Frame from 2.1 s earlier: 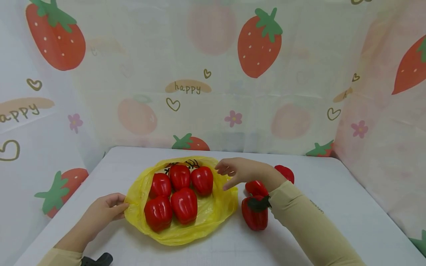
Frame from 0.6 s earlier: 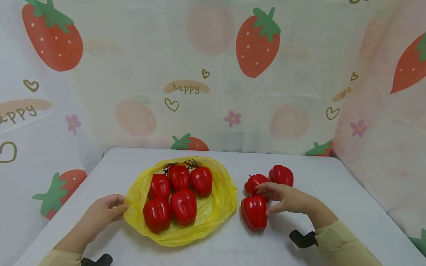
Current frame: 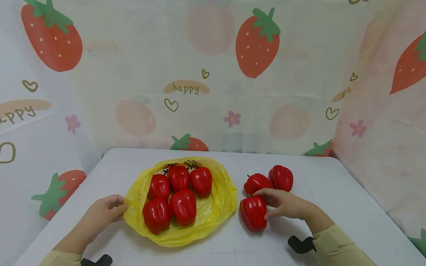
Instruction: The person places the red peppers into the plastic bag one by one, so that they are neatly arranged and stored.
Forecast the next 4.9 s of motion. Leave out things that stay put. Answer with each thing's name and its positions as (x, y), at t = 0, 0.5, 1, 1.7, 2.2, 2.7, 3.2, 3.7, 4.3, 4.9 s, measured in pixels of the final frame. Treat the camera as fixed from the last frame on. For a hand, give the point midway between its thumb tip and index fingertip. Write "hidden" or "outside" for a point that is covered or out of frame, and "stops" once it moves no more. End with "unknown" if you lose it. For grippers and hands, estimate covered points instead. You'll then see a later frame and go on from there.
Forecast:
red bell pepper: (253, 214) (252, 214) (251, 215) (249, 213) (249, 214) (252, 203) (242, 193) (222, 193) (213, 197) (210, 202)
right hand: (252, 201) (252, 203) (249, 203) (248, 204) (248, 205) (252, 197) (242, 188) (222, 187) (213, 190) (210, 194)

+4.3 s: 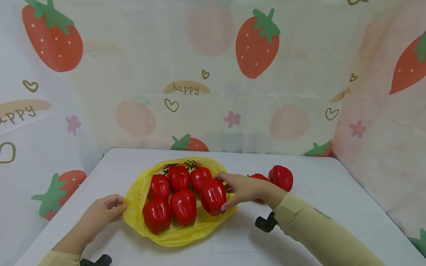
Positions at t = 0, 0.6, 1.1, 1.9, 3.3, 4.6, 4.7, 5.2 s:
red bell pepper: (213, 197) (210, 202) (208, 205) stops
red bell pepper: (259, 180) (259, 180) (259, 180) (259, 180) (259, 180) (256, 190) stops
right hand: (213, 190) (210, 194) (209, 198) (210, 196) (247, 172) (253, 184) stops

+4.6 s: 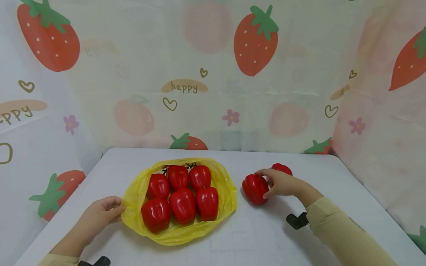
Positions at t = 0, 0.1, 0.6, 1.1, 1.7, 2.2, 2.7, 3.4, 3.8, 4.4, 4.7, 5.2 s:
red bell pepper: (255, 189) (255, 190) (255, 191) (256, 191) (255, 190) (254, 179) (242, 170) (212, 163) (197, 162) (172, 173) (165, 180) (164, 184)
right hand: (253, 183) (253, 184) (253, 186) (253, 188) (252, 186) (252, 176) (240, 167) (213, 161) (199, 161) (175, 169) (170, 176) (167, 178)

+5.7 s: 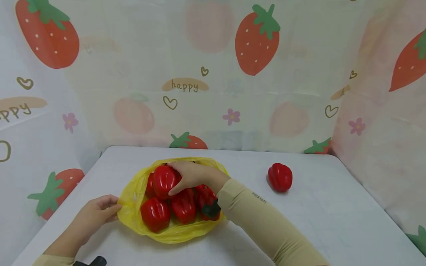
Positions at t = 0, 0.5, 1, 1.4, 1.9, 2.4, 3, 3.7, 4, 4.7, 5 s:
right hand: (168, 175) (171, 173) (182, 165) (203, 157) (235, 150) (260, 152) (274, 161) (276, 170) (276, 172) stops

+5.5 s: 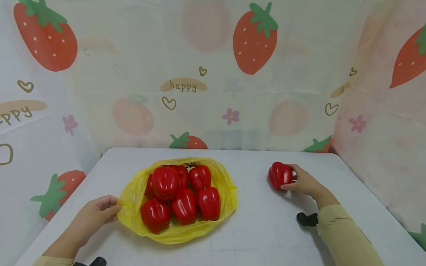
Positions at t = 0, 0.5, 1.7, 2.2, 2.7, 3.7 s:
red bell pepper: (280, 176) (279, 165) (238, 150) (216, 158) (201, 171) (194, 178)
right hand: (276, 172) (274, 164) (237, 150) (216, 156) (201, 167) (194, 173)

